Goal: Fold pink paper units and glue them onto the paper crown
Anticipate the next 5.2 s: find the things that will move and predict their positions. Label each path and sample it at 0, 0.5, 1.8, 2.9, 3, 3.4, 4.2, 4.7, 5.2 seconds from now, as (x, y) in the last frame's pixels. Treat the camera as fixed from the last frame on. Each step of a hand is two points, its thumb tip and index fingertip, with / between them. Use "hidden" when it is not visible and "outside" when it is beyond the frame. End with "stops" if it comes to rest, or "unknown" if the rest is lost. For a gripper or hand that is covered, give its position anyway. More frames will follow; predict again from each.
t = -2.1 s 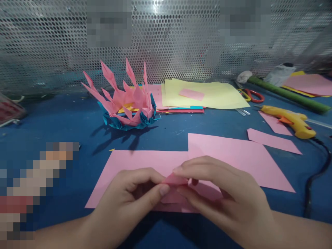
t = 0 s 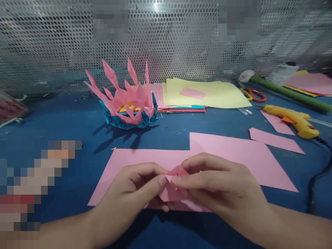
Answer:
small folded pink paper unit: (174, 184) (170, 186) (169, 192) (168, 174) (169, 173) (172, 178) (170, 171) (171, 169) (170, 176)
left hand: (173, 176)/(176, 188) (180, 166)/(178, 178) (169, 195)/(167, 206) (171, 175)/(174, 173) (171, 177)/(172, 170) (170, 171)/(163, 180) (164, 173)/(174, 177) (174, 178)/(184, 172) (171, 184)/(180, 179)
right hand: (184, 184)/(173, 191) (178, 192)/(169, 189) (185, 189)/(185, 189) (178, 186)/(169, 193) (181, 182)/(169, 191) (182, 179)/(174, 187) (175, 181)/(173, 182) (183, 173)/(184, 182) (176, 181)/(181, 185)

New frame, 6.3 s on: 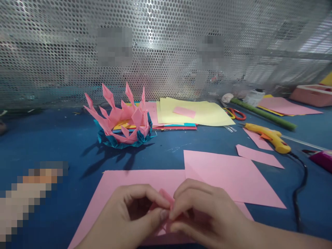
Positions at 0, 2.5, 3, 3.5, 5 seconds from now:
small folded pink paper unit: (167, 206) (166, 200) (169, 204) (168, 214) (163, 219)
left hand: (172, 213)/(173, 214) (156, 213)/(169, 198) unknown
right hand: (168, 226)/(170, 228) (178, 197)/(168, 191) (175, 205)/(170, 204) (184, 208)/(164, 209) (170, 241)/(187, 204)

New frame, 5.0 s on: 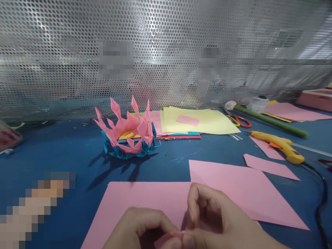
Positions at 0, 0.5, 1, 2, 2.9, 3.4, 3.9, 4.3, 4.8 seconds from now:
small folded pink paper unit: (170, 239) (179, 238) (176, 223) (176, 219) (176, 212) (179, 217) (172, 205) (173, 208) (174, 211)
right hand: outside/(194, 221) (182, 244)/(189, 225) outside/(169, 215) (189, 240)/(176, 238) (177, 229)/(190, 237) (176, 236)/(191, 213) (176, 228)/(182, 216) (183, 226)/(189, 229) (173, 234)/(187, 219)

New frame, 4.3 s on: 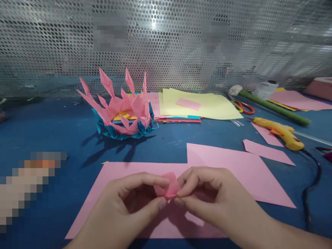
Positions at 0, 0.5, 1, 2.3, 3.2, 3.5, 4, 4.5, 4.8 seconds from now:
small folded pink paper unit: (168, 187) (168, 190) (170, 191) (167, 213) (167, 191) (167, 196) (164, 188) (167, 190) (169, 191)
left hand: (168, 201)/(170, 192) (169, 201)/(173, 189) (172, 203)/(181, 187) (174, 199)/(155, 205) (174, 204)/(165, 205) (171, 212)/(162, 208) (173, 204)/(168, 198) (175, 204)/(178, 204) (170, 200)/(180, 194)
right hand: (178, 203)/(183, 206) (167, 211)/(182, 198) (169, 210)/(186, 194) (167, 225)/(164, 233) (181, 204)/(176, 206) (180, 209)/(180, 211) (177, 196)/(170, 200) (174, 197)/(173, 204) (177, 205)/(184, 204)

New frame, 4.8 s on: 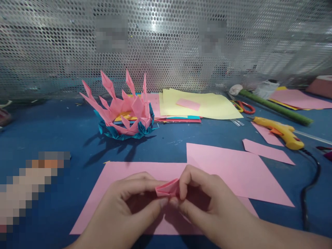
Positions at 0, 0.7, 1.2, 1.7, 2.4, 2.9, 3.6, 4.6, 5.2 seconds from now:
small folded pink paper unit: (169, 189) (170, 197) (170, 198) (172, 194) (175, 191) (174, 192) (172, 194) (173, 197) (170, 210)
left hand: (170, 197)/(179, 192) (173, 210)/(172, 202) (172, 203)/(164, 209) (173, 203)/(171, 205) (170, 199)/(174, 200) (170, 199)/(174, 202) (166, 194)/(148, 194) (174, 215)/(177, 218) (172, 216)/(148, 211)
right hand: (176, 203)/(183, 202) (173, 206)/(169, 206) (176, 208)/(180, 223) (168, 203)/(177, 213) (174, 200)/(178, 210) (176, 197)/(179, 213) (178, 204)/(181, 216) (185, 208)/(195, 226) (175, 212)/(177, 214)

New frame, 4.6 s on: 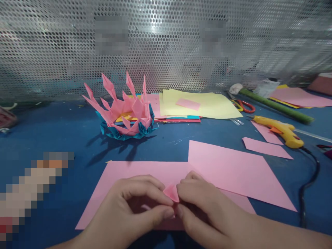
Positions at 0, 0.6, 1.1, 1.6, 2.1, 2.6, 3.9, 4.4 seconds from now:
small folded pink paper unit: (172, 194) (169, 206) (173, 219) (173, 193) (173, 193) (165, 190) (166, 198) (171, 204)
left hand: (173, 211)/(176, 213) (171, 212)/(148, 207) (170, 221)/(163, 220) (169, 199)/(181, 200) (174, 199)/(183, 202) (169, 184)/(169, 203) (165, 196)/(179, 206) (172, 194)/(164, 223)
right hand: (184, 204)/(193, 222) (174, 208)/(176, 210) (182, 219)/(179, 224) (181, 198)/(178, 204) (177, 199)/(178, 204) (173, 201)/(165, 199) (181, 199)/(180, 212) (189, 214)/(178, 223)

